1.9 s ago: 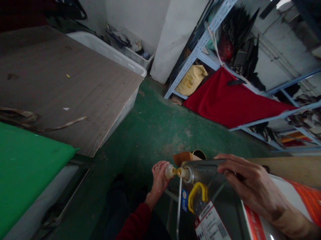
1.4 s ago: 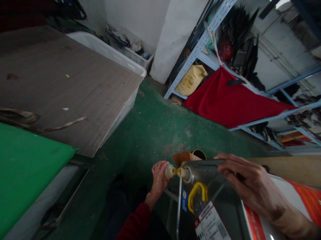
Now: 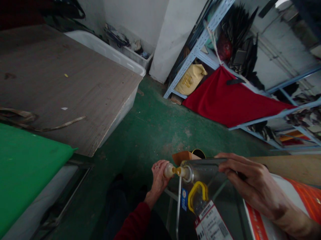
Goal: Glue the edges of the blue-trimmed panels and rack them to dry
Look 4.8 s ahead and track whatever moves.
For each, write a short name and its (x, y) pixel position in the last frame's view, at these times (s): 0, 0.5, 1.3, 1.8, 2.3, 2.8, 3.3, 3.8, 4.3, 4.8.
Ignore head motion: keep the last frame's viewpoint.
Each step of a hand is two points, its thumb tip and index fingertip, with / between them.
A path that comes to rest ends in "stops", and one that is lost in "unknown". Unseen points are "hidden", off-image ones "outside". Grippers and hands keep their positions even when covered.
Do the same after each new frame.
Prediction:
right hand: (227, 169)/(220, 173) (228, 169)/(222, 173) (229, 170)/(222, 174) (230, 170)/(223, 174) (232, 170)/(225, 173) (235, 170)/(228, 173) (235, 170)/(227, 174) (234, 170)/(226, 174) stops

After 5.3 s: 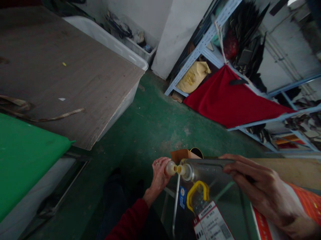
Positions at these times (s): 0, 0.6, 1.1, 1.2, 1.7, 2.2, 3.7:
large metal glue can with yellow handle: (228, 201) (229, 201) (229, 201) (228, 201) (229, 201) (229, 201) (266, 221)
translucent squeeze bottle: (169, 169) (169, 168) (169, 168) (169, 168) (169, 168) (169, 168) (175, 171)
left hand: (175, 173)/(171, 160) (175, 172)/(171, 160) (175, 173)/(171, 160) (175, 173)/(171, 160) (175, 173)/(171, 160) (175, 173)/(171, 160) (183, 180)/(179, 161)
right hand: (231, 171)/(224, 173) (231, 171)/(225, 174) (233, 171)/(225, 174) (233, 171)/(225, 174) (234, 171)/(226, 174) (234, 171)/(226, 174) (276, 183)/(263, 184)

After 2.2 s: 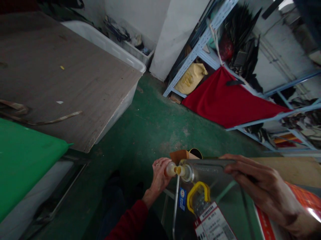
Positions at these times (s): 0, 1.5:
large metal glue can with yellow handle: (230, 201) (268, 221)
translucent squeeze bottle: (169, 169) (175, 172)
left hand: (175, 174)/(171, 161) (183, 181)/(179, 163)
right hand: (234, 171)/(226, 174) (276, 182)/(263, 184)

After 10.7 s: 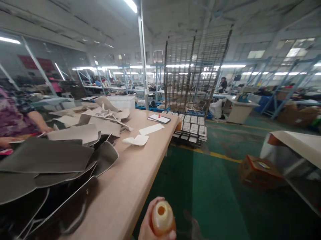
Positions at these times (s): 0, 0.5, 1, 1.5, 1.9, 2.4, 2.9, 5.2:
translucent squeeze bottle: (163, 220) (169, 139) (170, 118) (169, 114) stops
red nozzle cap: (160, 116) (160, 116) (160, 116) (160, 116) (160, 116) (158, 110) (159, 116) (166, 112)

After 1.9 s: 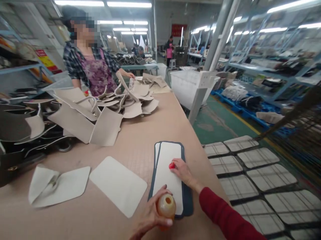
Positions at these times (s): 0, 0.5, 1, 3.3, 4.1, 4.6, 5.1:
translucent squeeze bottle: (166, 209) (168, 207) (167, 206) (162, 212) (157, 209) (147, 207) (131, 199)
red nozzle cap: (172, 166) (181, 150) (173, 164) (163, 193) (156, 189) (143, 188) (129, 180)
left hand: (173, 229)/(171, 195) (177, 222)/(170, 192) (174, 219)/(169, 192) (171, 215)/(165, 192) (163, 208)/(160, 189) (150, 208)/(150, 187) (136, 206)/(138, 178)
right hand: (169, 167)/(170, 163) (178, 153)/(178, 151) (174, 166)/(172, 166) (165, 198)/(163, 193) (167, 192)/(167, 177) (175, 199)/(170, 203) (174, 192)/(169, 186)

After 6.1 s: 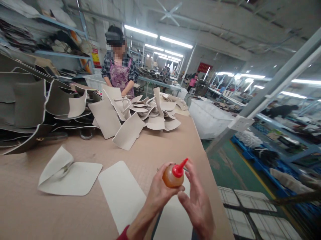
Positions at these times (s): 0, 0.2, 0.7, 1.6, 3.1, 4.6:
translucent squeeze bottle: (173, 177) (174, 192) (176, 178) (182, 210) (163, 184) (159, 177)
red nozzle cap: (179, 170) (178, 174) (183, 171) (190, 190) (165, 172) (163, 172)
left hand: (184, 187)/(174, 165) (186, 207)/(184, 176) (191, 187)/(181, 167) (192, 233)/(199, 195) (171, 187)/(163, 171) (159, 181)/(156, 170)
right hand: (181, 188)/(190, 161) (191, 185)/(187, 157) (180, 172)/(179, 165) (193, 202)/(178, 188) (165, 187)/(170, 168) (161, 179)/(164, 167)

